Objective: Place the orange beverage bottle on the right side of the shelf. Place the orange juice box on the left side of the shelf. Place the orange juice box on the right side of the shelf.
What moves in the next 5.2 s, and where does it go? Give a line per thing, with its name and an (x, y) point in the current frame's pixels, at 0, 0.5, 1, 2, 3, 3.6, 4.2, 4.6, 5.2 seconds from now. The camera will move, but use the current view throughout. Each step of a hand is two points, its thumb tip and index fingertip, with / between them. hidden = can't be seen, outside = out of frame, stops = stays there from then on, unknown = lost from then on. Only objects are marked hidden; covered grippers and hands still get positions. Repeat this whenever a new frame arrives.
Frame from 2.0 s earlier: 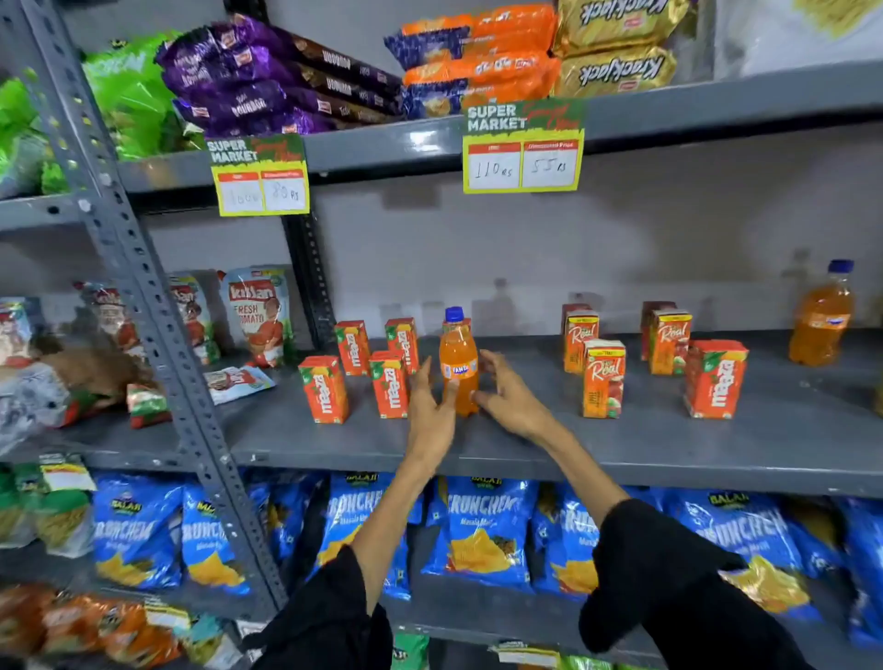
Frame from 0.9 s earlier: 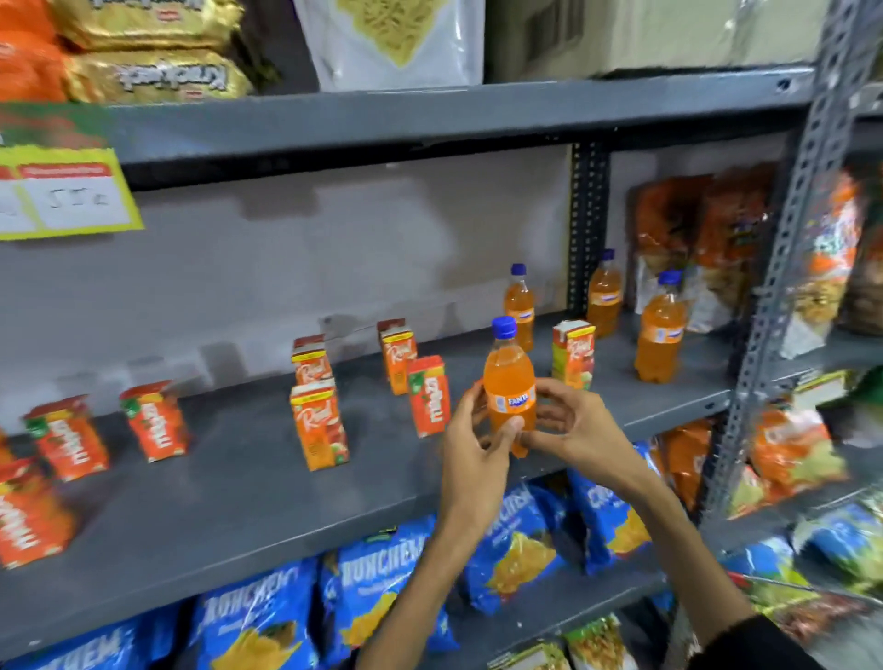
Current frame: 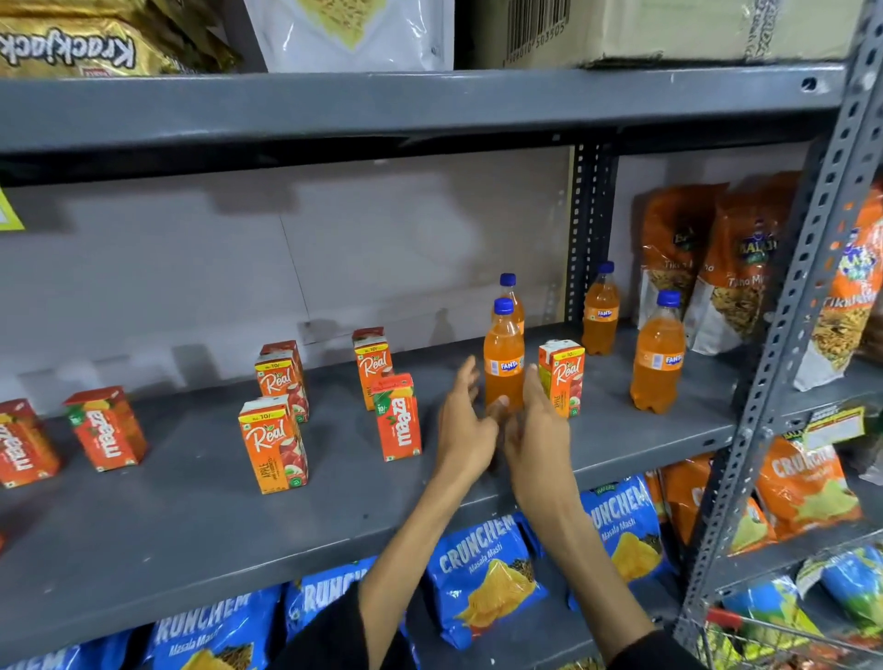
red-orange Maaza juice box: (397, 416) (397, 415) (379, 438) (64, 495) stops
orange Real juice box: (561, 377) (561, 377) (561, 377) (561, 377) (561, 377) (562, 379) (432, 411) (392, 416) (395, 413)
left hand: (505, 400)/(476, 357) (394, 429)/(367, 394) (380, 459)/(361, 417) (50, 527)/(40, 490) (481, 442)/(475, 422) (552, 405)/(555, 392) (422, 434)/(417, 406) (379, 438)/(373, 411) (297, 477)/(286, 456)
right hand: (491, 398)/(492, 385) (415, 435)/(424, 383) (390, 460)/(389, 410) (70, 519)/(93, 468) (520, 414)/(518, 411) (571, 396)/(566, 370) (440, 430)/(441, 394) (396, 433)/(399, 399) (350, 422)/(359, 399)

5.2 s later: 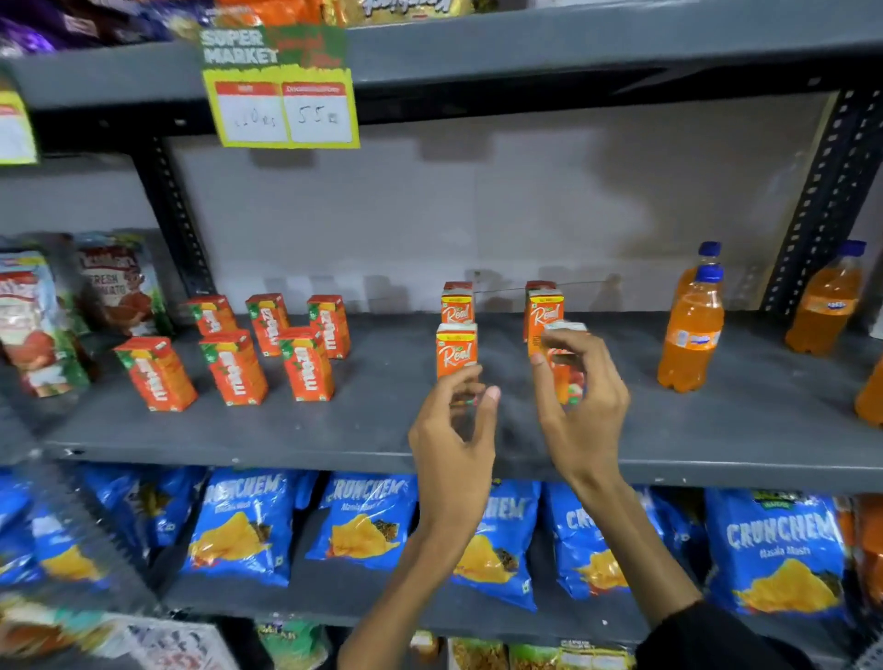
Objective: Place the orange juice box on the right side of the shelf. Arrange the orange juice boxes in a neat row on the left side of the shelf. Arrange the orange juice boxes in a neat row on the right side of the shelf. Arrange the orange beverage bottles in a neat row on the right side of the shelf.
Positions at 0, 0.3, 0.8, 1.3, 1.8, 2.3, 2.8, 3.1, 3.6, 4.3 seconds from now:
left hand: (493, 389)/(485, 370) (296, 385)/(292, 376) (251, 393)/(196, 370) (239, 393)/(207, 375) (238, 394)/(198, 371) (408, 408)/(374, 385) (481, 392)/(431, 375) (478, 393)/(431, 378) (485, 396)/(428, 374) (692, 361)/(657, 326)
right hand: (542, 355)/(553, 336) (365, 370)/(377, 349) (274, 394)/(325, 374) (269, 392)/(315, 378) (261, 393)/(315, 376) (477, 387)/(504, 376) (534, 395)/(592, 379) (528, 391)/(581, 379) (522, 393)/(578, 380) (703, 379)/(718, 339)

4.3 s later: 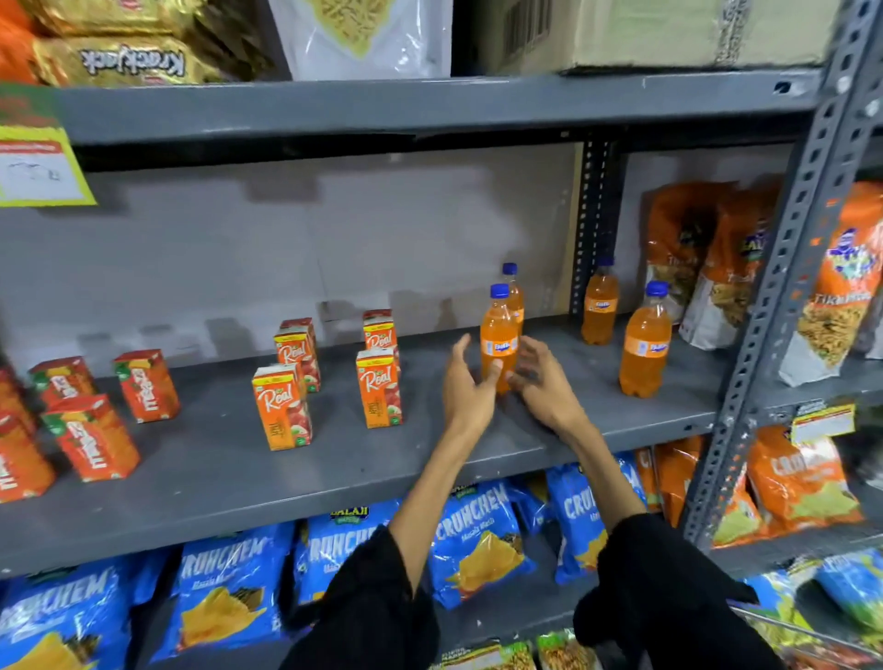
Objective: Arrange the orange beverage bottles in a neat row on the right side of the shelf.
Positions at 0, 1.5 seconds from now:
orange Fanta bottle with blue cap: (499, 340) (548, 351)
left hand: (496, 366)/(470, 340) (549, 379)/(533, 354)
right hand: (510, 380)/(520, 344) (560, 389)/(559, 354)

